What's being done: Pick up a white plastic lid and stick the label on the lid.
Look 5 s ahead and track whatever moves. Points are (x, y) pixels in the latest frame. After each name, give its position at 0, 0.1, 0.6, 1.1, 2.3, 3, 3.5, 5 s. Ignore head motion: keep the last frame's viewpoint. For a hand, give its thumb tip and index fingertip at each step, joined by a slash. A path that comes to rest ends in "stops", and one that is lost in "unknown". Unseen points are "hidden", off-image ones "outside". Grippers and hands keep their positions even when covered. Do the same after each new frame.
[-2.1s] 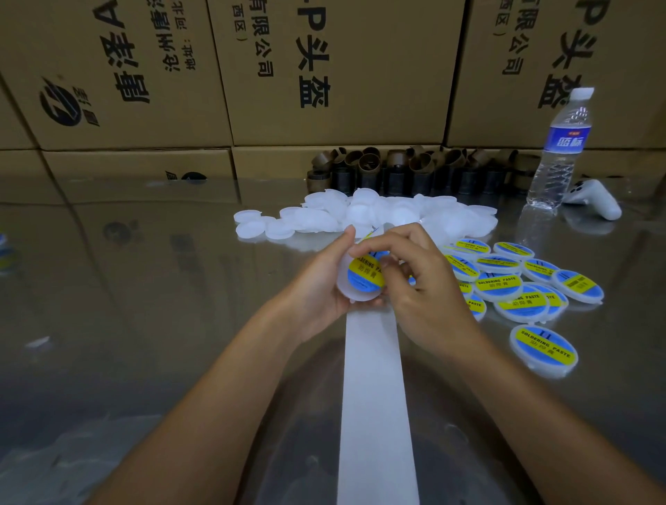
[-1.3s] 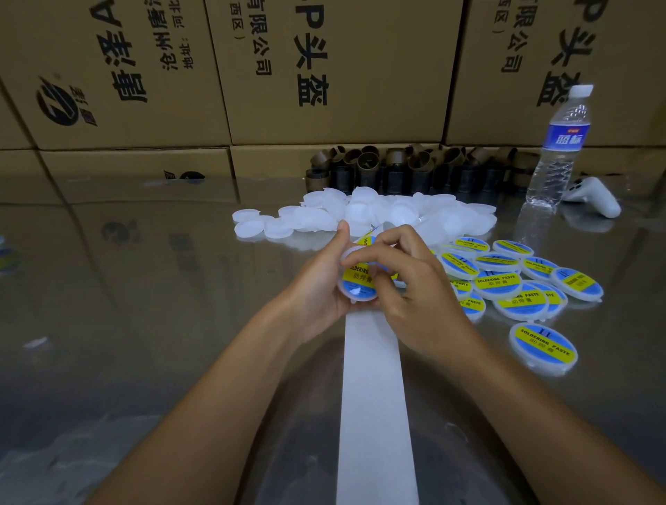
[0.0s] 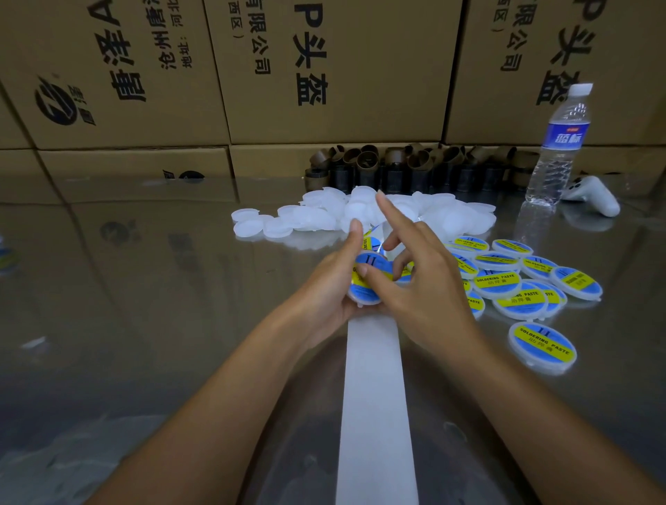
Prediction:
white plastic lid: (370, 278) (373, 279) (370, 272) (370, 259) (371, 243) (442, 241) (445, 247) (445, 247)
round blue and yellow label: (370, 277) (373, 278) (370, 272) (370, 259) (371, 243) (442, 240) (445, 246) (445, 246)
white label backing strip: (375, 398) (375, 398) (375, 398) (375, 398) (375, 398) (375, 368) (371, 353) (371, 353)
left hand: (361, 222)/(397, 248) (377, 234)/(396, 259) (373, 230)/(393, 246) (371, 227)/(388, 241) (363, 233)/(370, 236) (342, 240)/(345, 232) (310, 224)/(317, 221) (349, 193)/(357, 166)
right hand: (363, 263)/(377, 189) (370, 264)/(369, 198) (381, 242)/(374, 230) (377, 234)/(376, 259) (367, 249)/(373, 237) (446, 238)/(457, 221) (444, 236)/(459, 239) (442, 243)/(443, 234)

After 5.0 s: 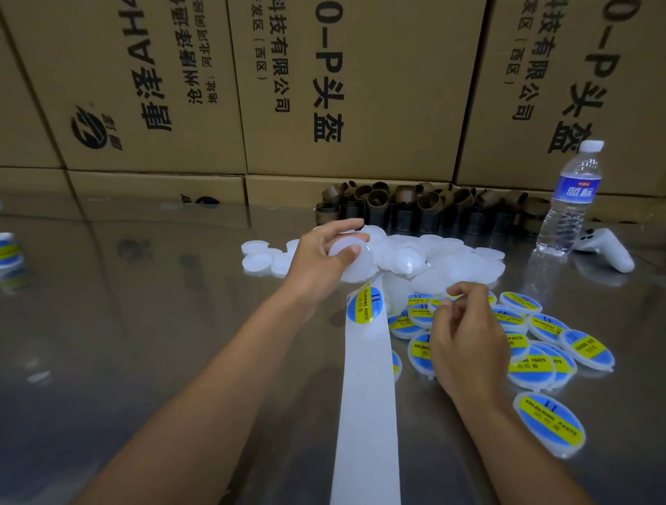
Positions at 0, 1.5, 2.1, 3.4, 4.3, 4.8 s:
white plastic lid: (351, 259) (340, 292) (341, 319) (345, 325) (335, 313) (355, 308)
round blue and yellow label: (364, 305) (364, 305) (378, 297) (380, 319) (428, 268) (424, 259)
white label backing strip: (367, 406) (367, 406) (374, 412) (369, 429) (370, 431) (380, 470)
left hand: (355, 244)/(365, 219) (346, 272)/(356, 258) (355, 273)/(369, 292) (366, 295)/(379, 300) (356, 290)/(357, 292) (349, 278)/(364, 281)
right hand: (446, 300)/(447, 291) (369, 313)/(386, 295) (382, 316)/(401, 285) (382, 307)/(381, 297) (418, 274)/(423, 274) (418, 288)/(428, 251)

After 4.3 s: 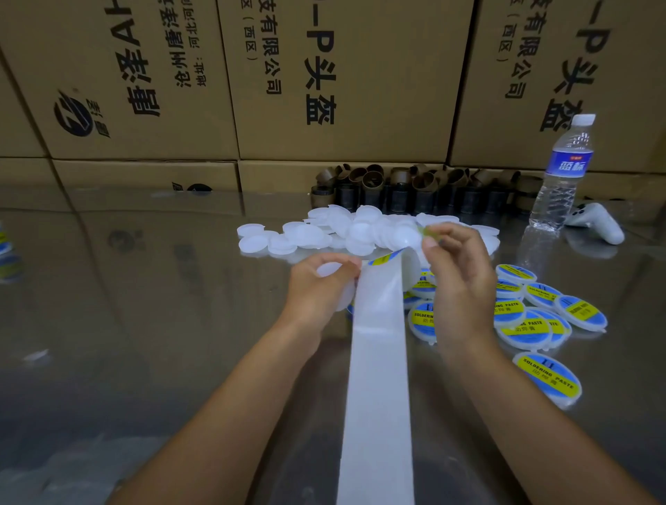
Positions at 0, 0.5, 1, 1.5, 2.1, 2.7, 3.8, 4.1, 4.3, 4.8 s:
white plastic lid: (336, 284) (357, 277) (364, 277) (366, 284) (367, 286) (367, 287) (373, 288) (372, 289) (369, 289) (365, 288)
round blue and yellow label: (429, 233) (425, 225) (386, 259) (368, 287) (368, 290) (367, 291) (374, 288) (373, 290) (371, 291) (367, 291)
white label backing strip: (378, 383) (393, 403) stops
left hand: (357, 261)/(358, 263) (350, 248)/(365, 249) (356, 245)/(388, 247) (364, 246)/(399, 268) (359, 244)/(402, 265) (357, 242)/(406, 267) (342, 233)/(404, 274) (338, 235)/(401, 270) (337, 236)/(398, 269) (334, 234)/(393, 270)
right hand: (419, 238)/(424, 236) (419, 253)/(429, 212) (402, 257)/(376, 238) (383, 275)/(349, 270) (380, 276)/(346, 274) (385, 281)/(348, 275) (383, 275)/(354, 257) (381, 275)/(348, 262) (378, 276)/(345, 265) (373, 278)/(346, 269)

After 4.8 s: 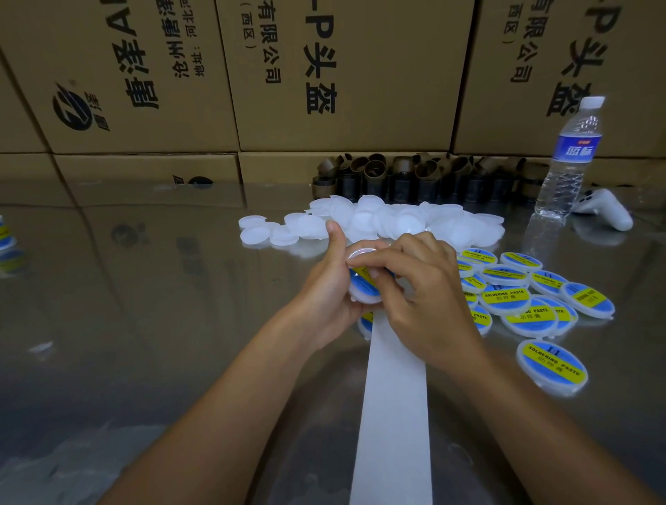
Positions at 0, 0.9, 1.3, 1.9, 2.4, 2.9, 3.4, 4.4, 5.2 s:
white plastic lid: (367, 277) (370, 281) (365, 279) (356, 276) (355, 274) (354, 275) (351, 279) (343, 277) (368, 270)
round blue and yellow label: (369, 279) (374, 284) (370, 284) (365, 282) (365, 281) (366, 277) (367, 278) (400, 260) (373, 267)
left hand: (335, 223)/(395, 258) (341, 223)/(401, 263) (343, 220)/(394, 270) (375, 272)/(388, 280) (376, 273)/(390, 271) (377, 264)/(391, 263) (384, 275)/(395, 274) (346, 251)/(366, 260) (358, 226)/(401, 258)
right hand: (375, 266)/(347, 257) (368, 277)/(355, 273) (376, 274)/(352, 266) (372, 275)/(349, 267) (373, 274)/(352, 263) (372, 272)/(356, 259) (367, 273)/(360, 263) (398, 249)/(394, 235) (375, 262)/(362, 244)

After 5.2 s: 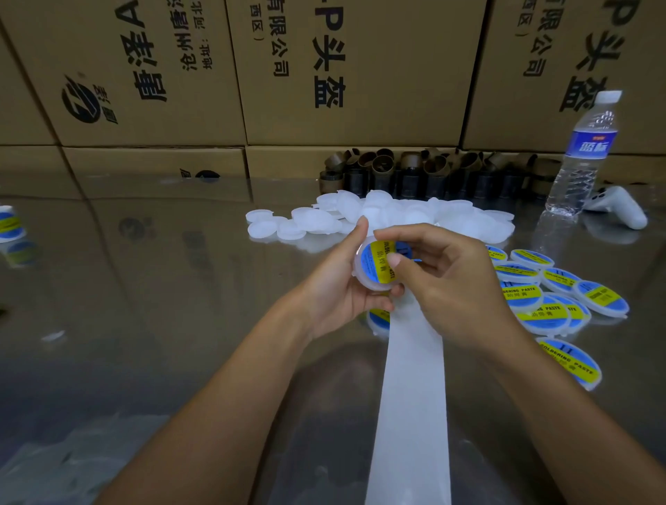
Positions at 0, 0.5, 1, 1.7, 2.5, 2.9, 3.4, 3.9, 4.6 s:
white plastic lid: (378, 264) (383, 266) (386, 268) (390, 270) (404, 267) (402, 261) (406, 257) stops
round blue and yellow label: (385, 261) (389, 265) (390, 267) (393, 270) (407, 265) (404, 260) (407, 256) stops
left hand: (368, 220)/(412, 253) (368, 221)/(418, 254) (366, 222)/(418, 254) (366, 221)/(412, 256) (375, 217)/(426, 245) (405, 272)/(427, 257) (411, 279)/(433, 258) (413, 277)/(436, 252) (418, 277)/(440, 247)
right hand: (386, 256)/(375, 238) (380, 263)/(373, 243) (380, 265)/(372, 245) (385, 268)/(374, 245) (394, 257)/(384, 243) (421, 260)/(386, 235) (421, 259)/(390, 230) (418, 264)/(393, 224) (418, 255)/(397, 223)

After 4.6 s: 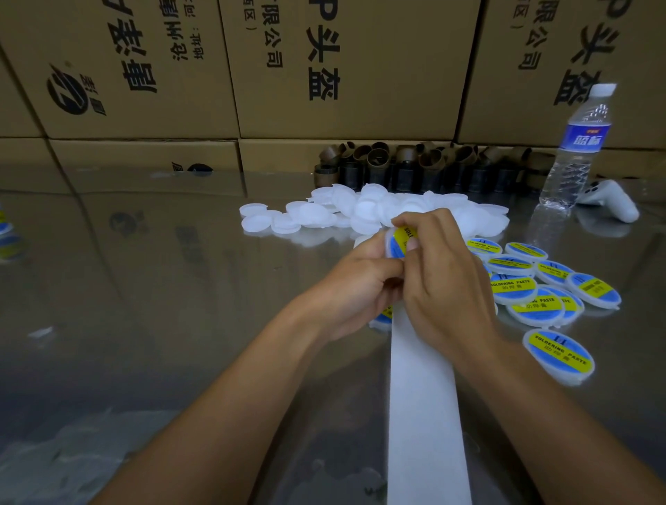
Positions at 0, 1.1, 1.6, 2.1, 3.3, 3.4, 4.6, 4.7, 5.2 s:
white plastic lid: (406, 247) (397, 248) (395, 216) (395, 221) (396, 232) (394, 233) (403, 252) (401, 252) (391, 248)
round blue and yellow label: (406, 246) (397, 247) (395, 216) (395, 221) (396, 232) (394, 233) (403, 252) (401, 252) (391, 248)
left hand: (414, 269)/(437, 240) (395, 229)/(420, 229) (378, 203)/(406, 180) (397, 231)/(408, 228) (396, 229)/(404, 229) (389, 224)/(403, 230) (395, 229)/(401, 253) (394, 228)/(399, 248) (383, 225)/(391, 235)
right hand: (415, 247)/(394, 216) (441, 220)/(431, 206) (379, 238)/(387, 225) (404, 227)/(393, 239) (412, 220)/(406, 226) (411, 220)/(406, 226) (413, 219)/(410, 227) (411, 221)/(408, 229) (388, 240)/(392, 225)

